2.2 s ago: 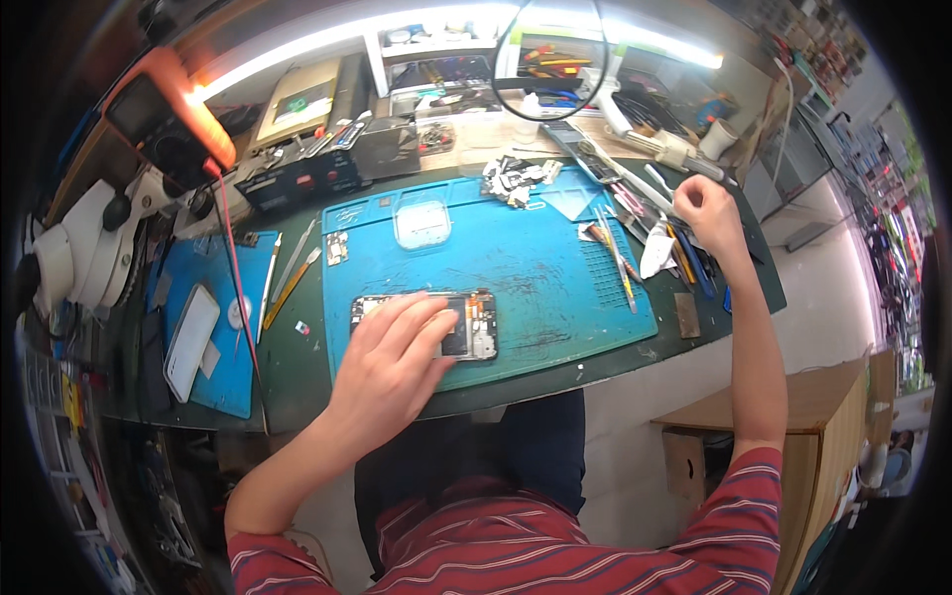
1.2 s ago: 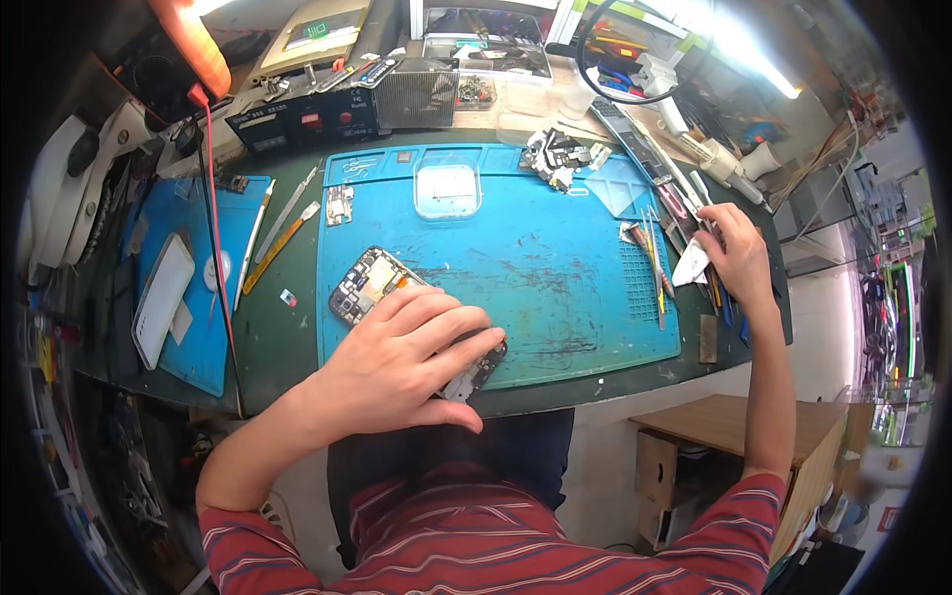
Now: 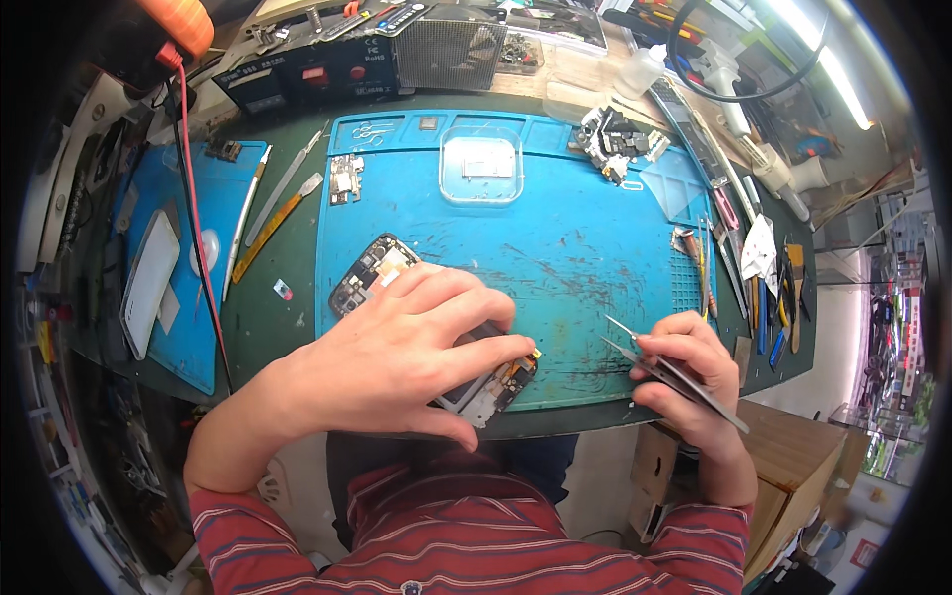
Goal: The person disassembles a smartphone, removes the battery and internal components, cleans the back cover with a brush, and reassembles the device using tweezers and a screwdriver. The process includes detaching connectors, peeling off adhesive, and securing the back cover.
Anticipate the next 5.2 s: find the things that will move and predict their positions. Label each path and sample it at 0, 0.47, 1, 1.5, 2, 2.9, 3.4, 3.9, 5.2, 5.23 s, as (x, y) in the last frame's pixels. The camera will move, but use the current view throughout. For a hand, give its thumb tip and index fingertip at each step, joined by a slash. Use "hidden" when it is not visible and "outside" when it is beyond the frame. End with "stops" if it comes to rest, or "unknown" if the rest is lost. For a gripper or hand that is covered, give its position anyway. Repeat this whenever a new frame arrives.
long metal tweezers: (677, 376) (630, 427) (635, 420) (631, 426) (602, 446) (602, 438) (612, 433) (624, 425) (647, 321) (644, 321)
right hand: (644, 386)/(640, 343) (571, 421)/(576, 390) (578, 406)/(576, 384) (572, 405)/(569, 388) (573, 411)/(564, 398) (568, 406)/(565, 394) (566, 413)/(565, 394) (569, 414)/(568, 387) (659, 314)/(639, 271) (660, 313)/(640, 270)

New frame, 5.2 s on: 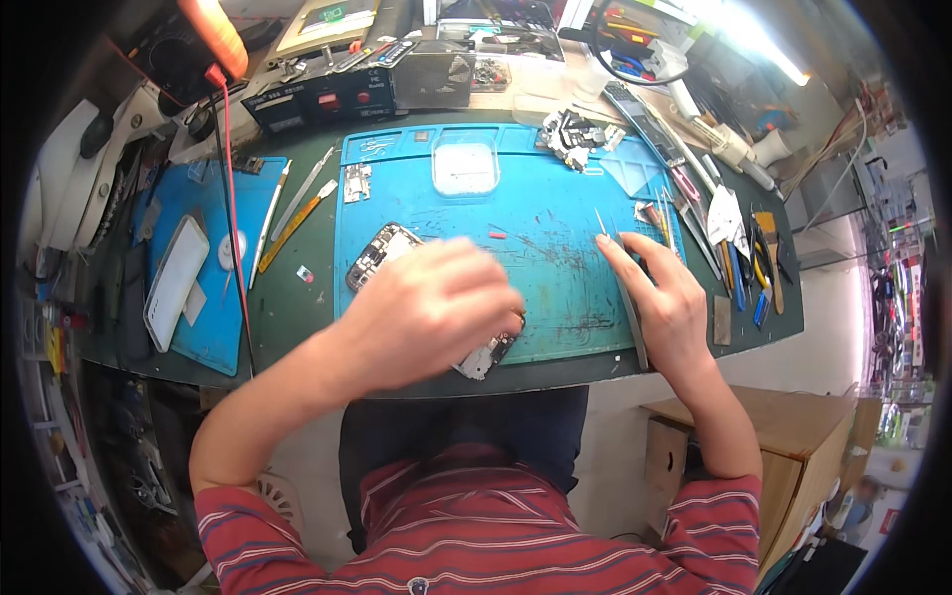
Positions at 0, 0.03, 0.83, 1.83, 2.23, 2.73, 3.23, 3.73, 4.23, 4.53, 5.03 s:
opened black smartphone: (433, 299) (433, 299) (427, 299) (426, 304) (402, 237) (412, 234) (424, 236) (370, 201) (369, 206) (369, 207) (367, 213)
long metal tweezers: (625, 290) (621, 290) (610, 290) (643, 259) stops
thin razor blade: (643, 211) (643, 211) (643, 211) (643, 211) (643, 211) (643, 211) (662, 190) (444, 153) (457, 168) (454, 172) (445, 174)
left hand: (492, 327)/(506, 298) (492, 355)/(511, 318) (464, 387)/(503, 331) (302, 295)/(291, 219) (381, 176)/(382, 135) (396, 176)/(381, 155) (400, 195)/(391, 159) (344, 173)/(333, 145) (348, 187)/(332, 148) (347, 188)/(330, 148) (349, 201)/(331, 152)
right hand: (632, 279)/(605, 240) (632, 278)/(606, 239) (625, 271)/(609, 234) (452, 364)/(457, 289) (470, 336)/(485, 255) (696, 233)/(701, 217) (662, 202)/(678, 200) (453, 179)/(460, 167) (459, 192)/(471, 184) (459, 196)/(469, 185) (451, 195)/(464, 190)

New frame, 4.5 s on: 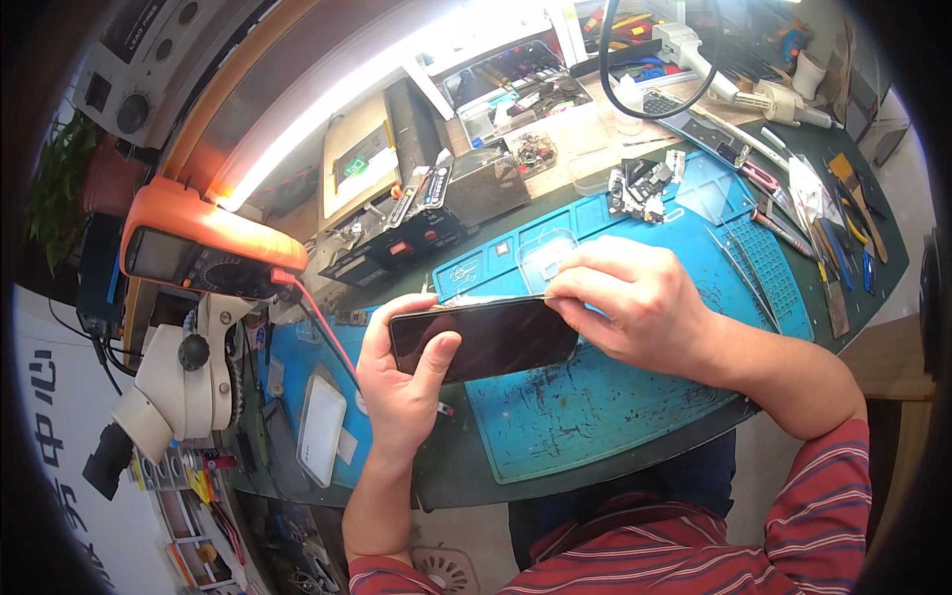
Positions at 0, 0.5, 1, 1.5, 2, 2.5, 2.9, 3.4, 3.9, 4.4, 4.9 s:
opened black smartphone: (483, 338) (484, 345) (481, 348) (482, 345) (483, 347) (487, 347) (494, 346) (486, 350) (496, 356) (504, 361) (506, 364)
thin razor blade: (547, 296) (540, 303) (534, 311) (532, 309) (532, 312) (529, 322) (533, 356) (533, 366) (532, 368) (541, 372) (543, 375)
left hand: (457, 334)/(426, 298) (463, 347)/(428, 303) (471, 356)/(428, 303) (470, 349)/(422, 297) (469, 348)/(421, 297) (473, 346)/(419, 285) (480, 352)/(381, 288) (500, 361)/(389, 308) (505, 369)/(385, 308) (514, 375)/(382, 312) (509, 376)/(384, 315)
right hand: (560, 306)/(566, 296) (553, 310)/(563, 304) (552, 315)/(559, 309) (541, 312)/(547, 307) (537, 318)/(550, 311) (539, 329)/(547, 321) (542, 359)/(556, 354) (547, 365)/(568, 364) (545, 368)/(562, 363) (549, 375)/(566, 370) (550, 380)/(567, 375)

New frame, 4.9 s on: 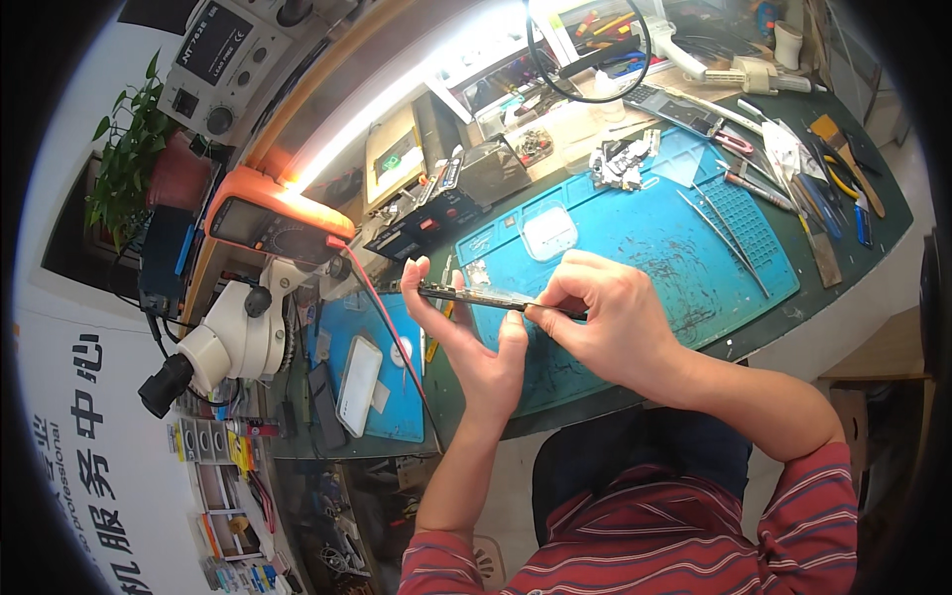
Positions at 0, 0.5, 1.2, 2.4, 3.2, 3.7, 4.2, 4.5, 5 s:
opened black smartphone: (503, 300) (498, 290) (491, 290) (491, 296) (476, 301) (538, 298) (575, 318) (579, 304) (576, 300)
thin razor blade: (528, 305) (532, 261) (527, 255) (516, 263) (484, 274) (522, 261) (561, 269) (586, 275) (579, 260)
small translucent squeeze bottle: (594, 99) (594, 99) (594, 99) (594, 99) (594, 99) (594, 99) (594, 99) (624, 82) (569, 292)
left hand: (509, 316)/(409, 261) (460, 284)/(430, 254) (456, 285)/(428, 258) (439, 306)/(429, 269) (439, 307)/(430, 271) (464, 279)/(479, 259) (496, 287)/(531, 260) (498, 275)/(532, 254) (497, 266)/(535, 257)
right hand: (539, 314)/(554, 311) (540, 273)/(552, 264) (540, 263)/(545, 255) (529, 270)/(531, 260) (497, 277)/(502, 273) (619, 63)/(611, 25) (631, 116)/(636, 64) (643, 81)/(649, 58) (644, 279)/(631, 234)

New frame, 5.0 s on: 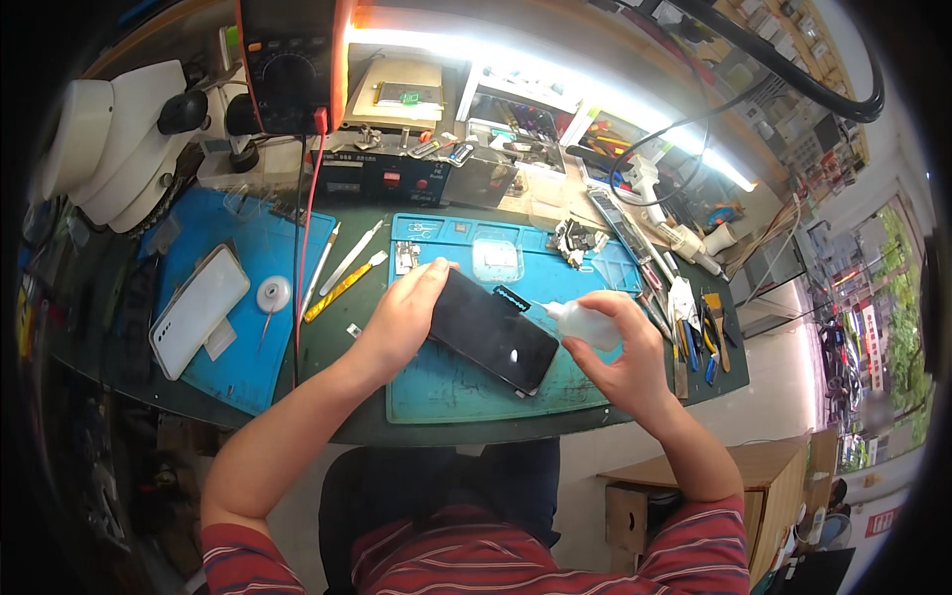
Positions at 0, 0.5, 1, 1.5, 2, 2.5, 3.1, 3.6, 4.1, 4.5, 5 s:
opened black smartphone: (489, 330) (488, 333) (488, 333) (488, 334) (491, 332) (482, 311) (476, 318) (479, 326) (455, 332) (474, 324) (465, 328)
thin razor blade: (512, 297) (505, 295) (504, 296) (506, 297) (509, 297) (508, 294) (505, 289) (512, 302) (485, 339) (550, 332) (547, 336)
small translucent squeeze bottle: (586, 324) (546, 317) (543, 317) (584, 308) (575, 267) stops
left hand: (438, 261)/(461, 272) (444, 264)/(460, 276) (442, 265)/(457, 277) (441, 266)/(453, 275) (448, 289)/(461, 276) (437, 252)/(453, 251) (448, 286)/(443, 270) (456, 305)/(444, 272) (426, 338)/(424, 255) (447, 317)/(420, 260) (445, 329)/(423, 264)
right hand: (571, 339)/(584, 301) (542, 332)/(541, 296) (541, 335)/(538, 297) (575, 320)/(583, 274) (561, 275)/(579, 244) (514, 302)/(530, 285) (500, 303)/(514, 298) (501, 316)/(517, 317) (468, 355)/(493, 356) (530, 335)/(545, 331) (538, 350)/(545, 334)

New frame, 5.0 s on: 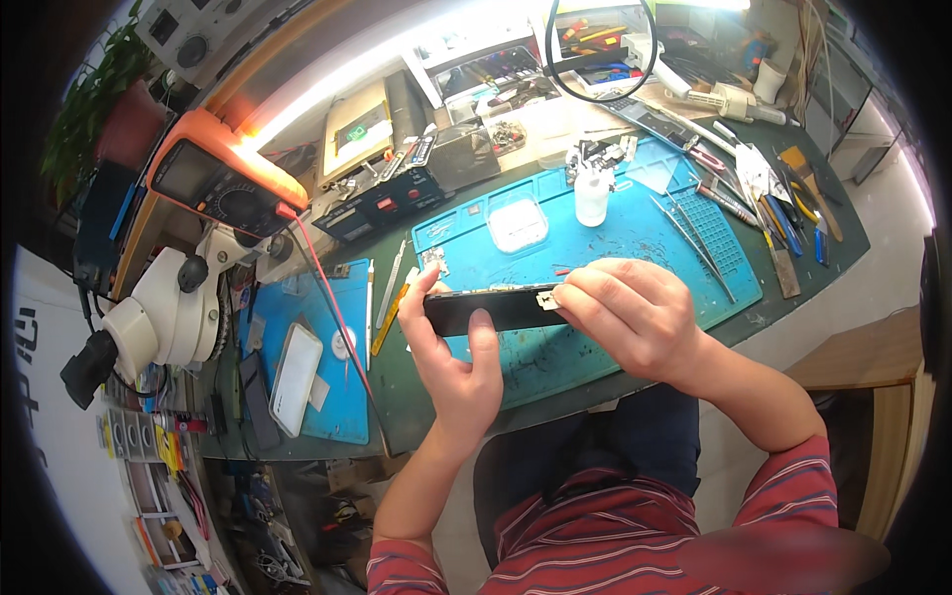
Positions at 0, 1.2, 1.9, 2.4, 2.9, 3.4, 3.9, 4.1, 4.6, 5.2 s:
opened black smartphone: (498, 309) (504, 309) (511, 316) (513, 313) (530, 306) (520, 300) stops
thin razor blade: (549, 299) (554, 292) (552, 323) (630, 278) (681, 246) (716, 223) stops
translucent plastic card: (654, 173) (654, 173) (654, 173) (654, 173) (653, 174) (695, 142) (590, 404) (581, 399) (578, 387) (575, 390)
left hand: (479, 319)/(431, 270) (490, 323)/(425, 266) (510, 330)/(417, 266) (501, 337)/(433, 257) (512, 325)/(460, 232) (501, 303)/(450, 230) (514, 295)/(453, 234) (515, 298)/(456, 235) stops
right hand: (576, 306)/(568, 290) (557, 299)/(574, 294) (552, 328)/(573, 320) (560, 347)/(573, 339) (658, 185)/(674, 161) (719, 159)/(723, 138) (598, 372)/(603, 370) (590, 367)/(598, 364) (589, 357)/(596, 353) (586, 360)/(595, 354)

